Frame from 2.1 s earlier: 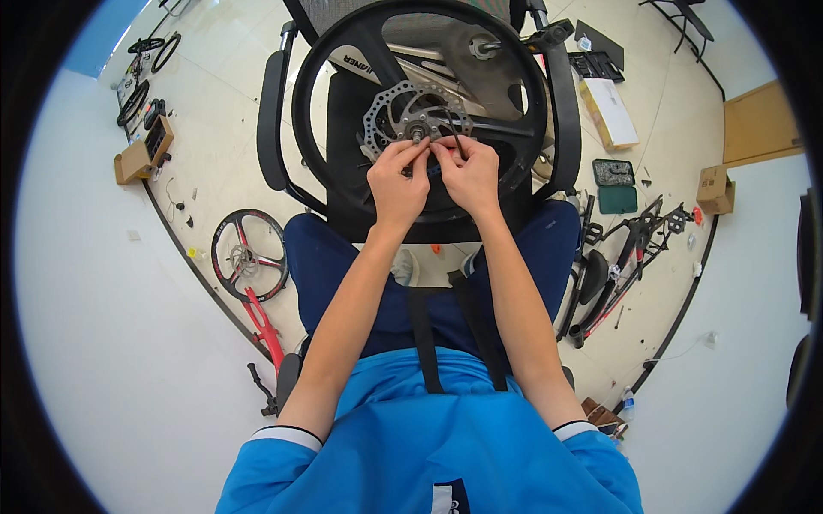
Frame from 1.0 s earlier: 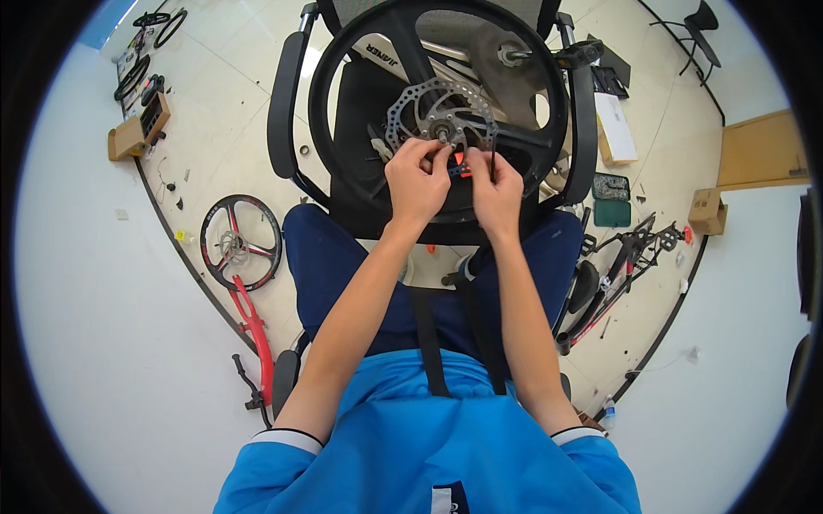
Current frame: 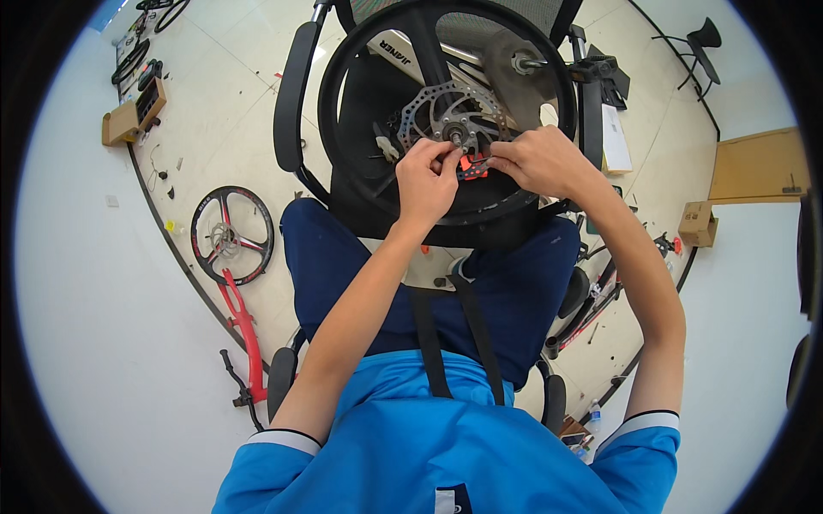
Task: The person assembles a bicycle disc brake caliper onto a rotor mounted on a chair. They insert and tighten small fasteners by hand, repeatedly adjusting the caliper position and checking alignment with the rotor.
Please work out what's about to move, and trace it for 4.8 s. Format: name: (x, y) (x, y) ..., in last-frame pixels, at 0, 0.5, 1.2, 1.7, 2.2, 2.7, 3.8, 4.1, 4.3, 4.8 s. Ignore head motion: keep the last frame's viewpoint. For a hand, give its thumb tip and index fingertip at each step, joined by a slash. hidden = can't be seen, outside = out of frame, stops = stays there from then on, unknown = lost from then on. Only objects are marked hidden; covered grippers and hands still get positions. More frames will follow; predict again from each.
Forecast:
black L-shaped hex key: (486, 154) (486, 146) (485, 134) (488, 150) (477, 153) (474, 155) (503, 167) (499, 167) (485, 181) (475, 188)
left hand: (458, 151)/(453, 148) (460, 152)/(456, 149) (460, 152)/(463, 148) (463, 144)/(460, 140) (465, 148)/(468, 135) (463, 151)/(466, 139) (460, 153)/(462, 143) stops
right hand: (494, 163)/(505, 159) (492, 155)/(510, 149) (488, 146)/(500, 130) (486, 155)/(509, 158) (474, 158)/(467, 183) (467, 161)/(452, 191) (489, 159)/(481, 155) (479, 161)/(477, 153) (470, 170)/(469, 155) (461, 172)/(467, 156)

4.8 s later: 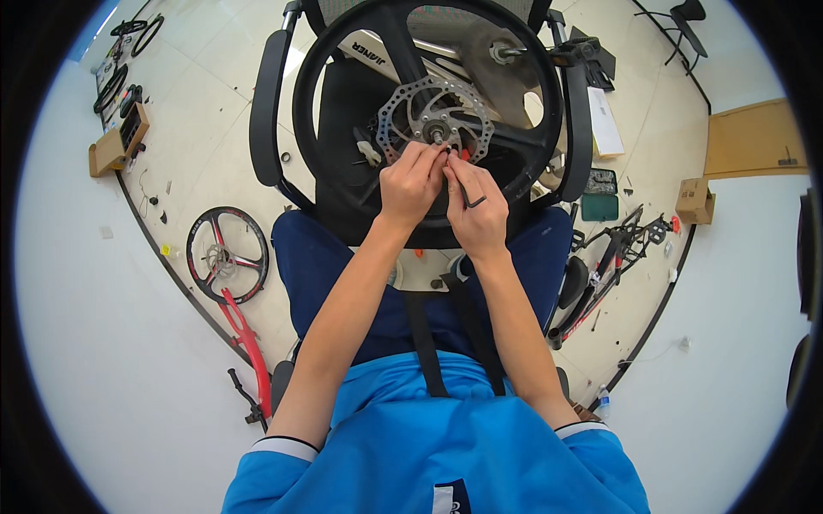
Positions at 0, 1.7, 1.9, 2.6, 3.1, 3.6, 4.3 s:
black L-shaped hex key: (463, 190) (468, 169) (472, 168) (465, 175) (460, 179) (486, 162) (479, 141)
right hand: (447, 174)/(451, 158) (450, 156)/(460, 150) (454, 157)/(459, 145) (467, 172)/(454, 159) (460, 171)/(454, 162) (488, 173)/(488, 163) (496, 154)/(484, 145)

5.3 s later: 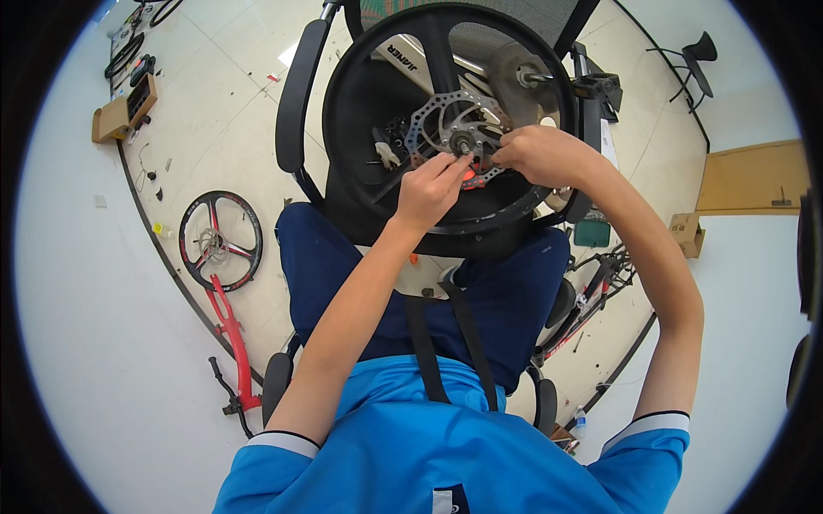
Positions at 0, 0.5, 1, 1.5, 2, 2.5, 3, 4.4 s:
black L-shaped hex key: (492, 141) (491, 139) (490, 134) (496, 166) (508, 162) (505, 137) (510, 139) (480, 151)
left hand: (463, 169)/(470, 155) (463, 170)/(473, 155) (463, 165)/(471, 153) (467, 163)/(466, 152) (372, 206)/(379, 201) (402, 144)/(413, 144) (414, 145)/(419, 147) (474, 142)/(481, 133)
right hand: (512, 166)/(499, 164) (512, 161)/(503, 161) (510, 157)/(504, 158) (502, 171)/(501, 171) (498, 158)/(494, 164) (495, 132)/(486, 151) (500, 134)/(488, 151) (471, 161)/(467, 179)

